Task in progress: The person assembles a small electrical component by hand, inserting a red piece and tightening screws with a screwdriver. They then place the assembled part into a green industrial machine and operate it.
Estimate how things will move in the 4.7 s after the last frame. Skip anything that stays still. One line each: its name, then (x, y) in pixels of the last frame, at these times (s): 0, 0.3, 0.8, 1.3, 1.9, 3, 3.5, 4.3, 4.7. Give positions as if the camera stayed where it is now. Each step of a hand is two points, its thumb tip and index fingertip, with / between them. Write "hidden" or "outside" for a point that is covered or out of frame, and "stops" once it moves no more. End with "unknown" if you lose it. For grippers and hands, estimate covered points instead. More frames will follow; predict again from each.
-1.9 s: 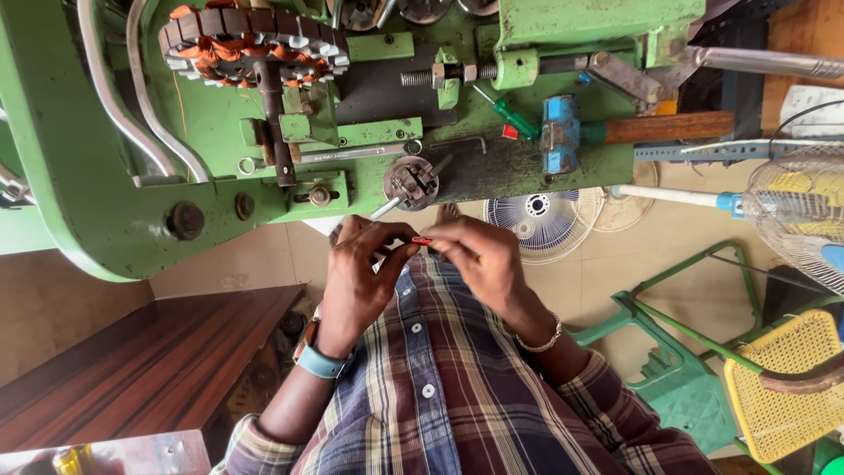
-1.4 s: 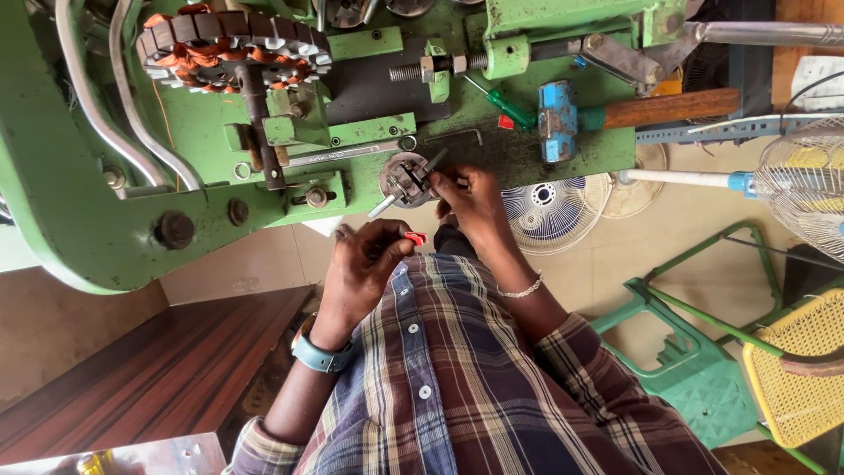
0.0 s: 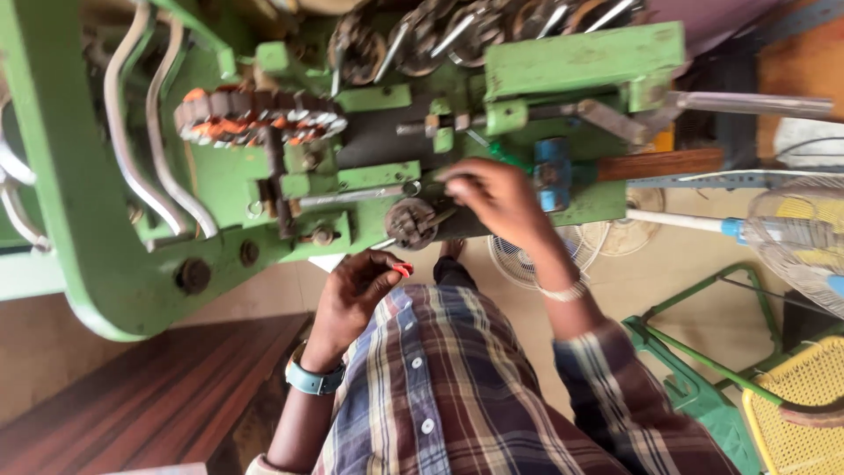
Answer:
small red piece: (402, 269) (427, 277) (440, 253) hidden hidden hidden hidden hidden hidden
round metal assembly with pointed rod: (411, 223) (411, 223) (411, 223) (433, 217) (432, 212) (433, 220) (431, 222) (427, 225) (420, 225)
small dark metal clamp piece: (443, 178) (447, 277) (455, 251) (448, 240) (446, 236) hidden hidden hidden hidden
left hand: (398, 275)/(401, 268) (421, 285)/(411, 273) (419, 271)/(426, 242) (428, 243)/(435, 217) (431, 235)/(439, 212) (431, 259)/(422, 220) (436, 249)/(421, 218) (435, 250)/(414, 227) (432, 250)/(410, 225)
right hand: (450, 187)/(443, 182) (448, 290)/(442, 265) (443, 260)/(446, 251) (444, 243)/(455, 240) (442, 237)/(452, 237) (466, 229)/(465, 227) (448, 224)/(449, 225) (444, 228)/(442, 228) (438, 229)/(437, 228)

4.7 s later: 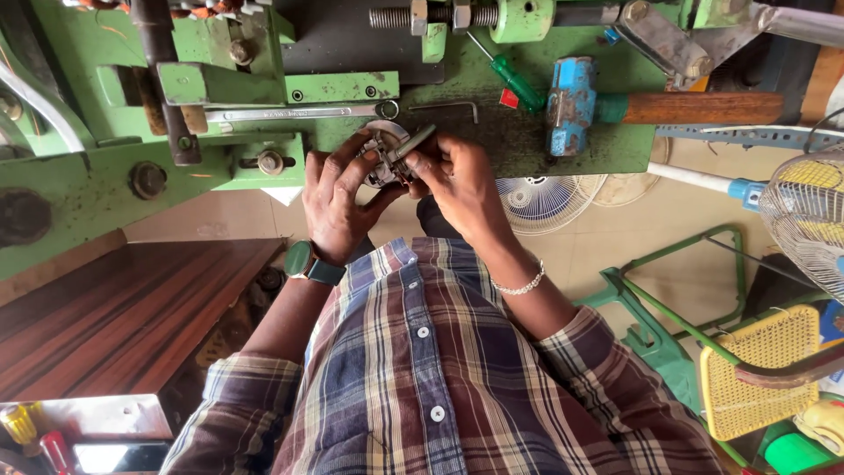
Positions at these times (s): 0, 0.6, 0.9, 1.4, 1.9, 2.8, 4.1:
round metal assembly with pointed rod: (388, 153) (385, 151) (388, 149) (394, 143) (404, 136) (408, 139) (401, 149)
green-handled screwdriver: (508, 74) (508, 74) (508, 74) (508, 74) (508, 74) (508, 74) (486, 172)
left hand: (400, 185)/(372, 152) (400, 177)/(369, 150) (397, 179)/(374, 146) (387, 173)/(377, 139) (387, 168)/(384, 136) (376, 166)/(395, 142) (404, 174)/(388, 120)
right hand: (407, 160)/(407, 158) (408, 180)/(416, 163) (400, 185)/(412, 162) (411, 171)/(420, 167) (421, 167)/(428, 158) (426, 169)/(432, 164) (491, 179)/(488, 160)

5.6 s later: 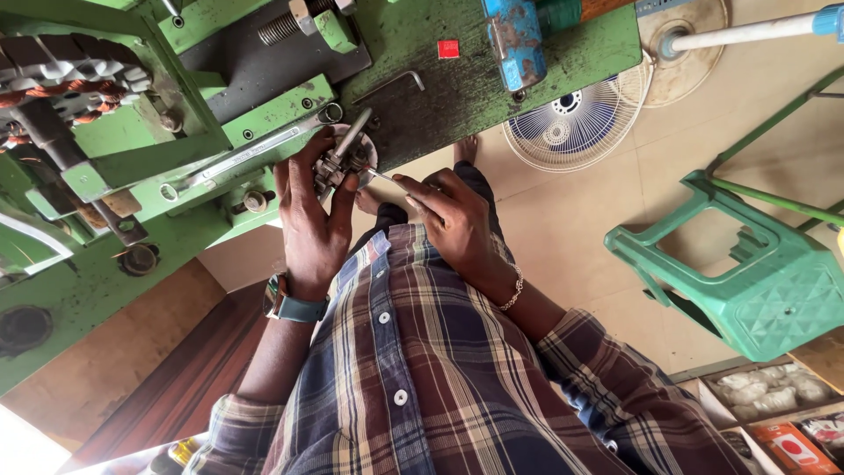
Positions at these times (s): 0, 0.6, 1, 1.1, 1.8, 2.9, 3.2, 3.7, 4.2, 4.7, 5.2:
round metal assembly with pointed rod: (342, 157) (342, 159) (337, 162) (333, 157) (339, 162) (341, 162) (341, 158) (344, 163) (342, 189) (341, 190) (349, 192)
green-handled screwdriver: (409, 195) (404, 194) (411, 199) (408, 190) (408, 200) (413, 200) (409, 200) (401, 198) (438, 56) (421, 64) (421, 64)
left hand: (352, 176)/(326, 139) (352, 179)/(293, 117) (348, 179)/(271, 121) (346, 178)/(265, 126) (347, 180)/(268, 121) (353, 179)/(275, 116) (354, 178)/(284, 110) (355, 186)/(294, 122) (348, 212)/(331, 153) (366, 215)/(330, 170) (367, 208)/(337, 169)
right hand: (412, 200)/(399, 174) (405, 197)/(396, 175) (409, 204)/(393, 178) (409, 200)/(396, 175) (404, 203)/(396, 180) (401, 196)/(396, 177) (399, 200)/(396, 186) (387, 204)/(393, 198) (425, 96)/(429, 57) (379, 192)/(369, 176) (383, 191)/(378, 175)

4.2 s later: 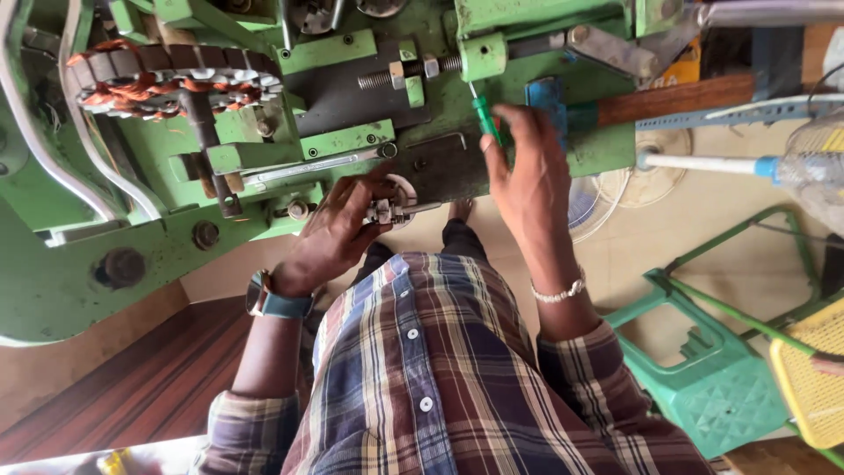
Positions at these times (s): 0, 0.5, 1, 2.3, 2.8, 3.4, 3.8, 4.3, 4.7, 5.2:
round metal assembly with pointed rod: (390, 205) (385, 205) (389, 209) (397, 210) (405, 209) (398, 203) (407, 213) (402, 209) (379, 207) (372, 210)
left hand: (389, 226)/(391, 172) (406, 231)/(386, 186) (404, 226)/(388, 187) (407, 229)/(396, 179) (407, 227)/(403, 187) (410, 223)/(395, 177) (414, 240)/(412, 199) (406, 235)/(403, 198) (387, 233)/(372, 196) (388, 227)/(372, 191)
right hand: (481, 143)/(492, 114) (415, 215)/(411, 199) (416, 215)/(418, 201) (417, 216)/(420, 199) (423, 217)/(429, 203) (434, 204)/(428, 189) (425, 162)/(398, 150) (453, 172)/(425, 165) (443, 161)/(432, 151) (405, 187)/(398, 181)

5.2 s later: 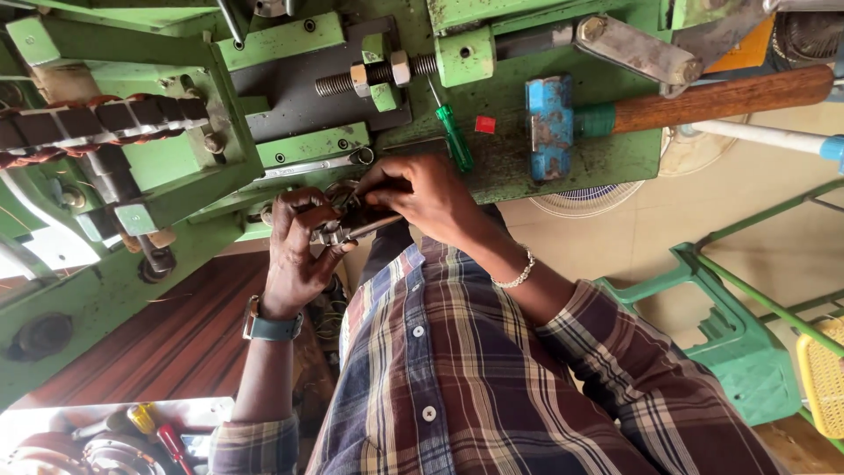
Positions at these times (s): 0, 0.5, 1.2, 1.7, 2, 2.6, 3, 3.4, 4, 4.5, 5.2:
round metal assembly with pointed rod: (336, 226) (335, 220) (337, 214) (379, 227) (392, 224) (392, 219) (377, 226) (371, 227) (335, 228) (337, 229) (330, 227)
L-shaped hex key: (419, 142) (419, 142) (419, 142) (419, 142) (419, 142) (419, 142) (419, 142) (419, 142) (417, 141) (415, 139) (442, 158)
left hand: (357, 241)/(334, 207) (358, 237)/(330, 203) (367, 258)/(297, 174) (321, 194)/(346, 191) (322, 198)/(349, 199) (303, 195)/(358, 191) (318, 227)/(376, 191) (381, 262)/(357, 176) (353, 258)/(335, 207) (353, 255)/(342, 218) (348, 248)/(329, 214)
right hand: (372, 200)/(364, 192) (363, 198)/(361, 193) (347, 195)/(337, 146) (380, 206)/(369, 163) (400, 196)/(391, 183) (405, 197)/(397, 186) (395, 206)/(394, 201) (386, 214)/(390, 201) (414, 164)/(411, 160) (420, 149)/(420, 128) (450, 174)/(446, 155)

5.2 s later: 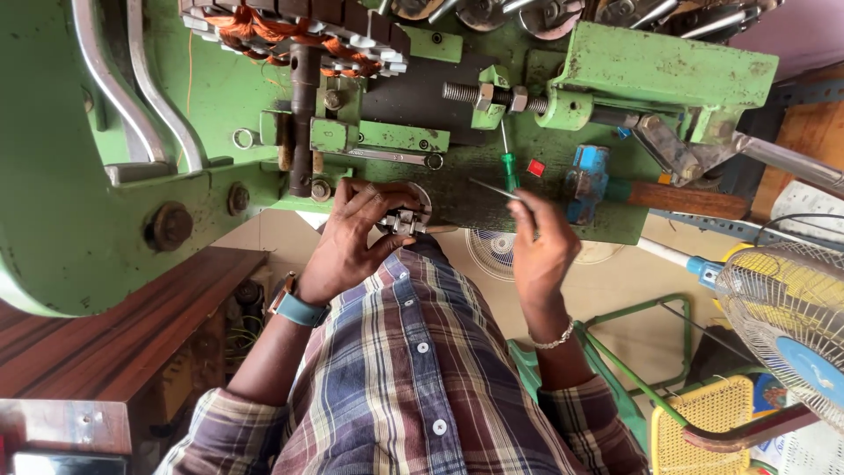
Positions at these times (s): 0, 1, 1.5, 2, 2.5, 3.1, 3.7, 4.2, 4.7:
L-shaped hex key: (497, 190) (443, 229) (443, 233) (446, 228) (501, 247) (434, 238) (442, 225) (471, 234) (434, 222)
left hand: (412, 240)/(411, 202) (411, 249)/(409, 211) (405, 245)/(406, 214) (407, 252)/(408, 220) (401, 245)/(401, 199) (398, 243)/(403, 205) (401, 236)/(399, 202) (403, 236)/(403, 198) (410, 232)/(414, 195)
right hand: (514, 203)/(522, 185) (466, 239)/(473, 230) (460, 266)/(465, 230) (476, 222)/(467, 249) (504, 232)/(491, 237) (458, 252)/(463, 239) (471, 206)/(461, 246) (493, 224)/(479, 233) (445, 228)/(438, 223)

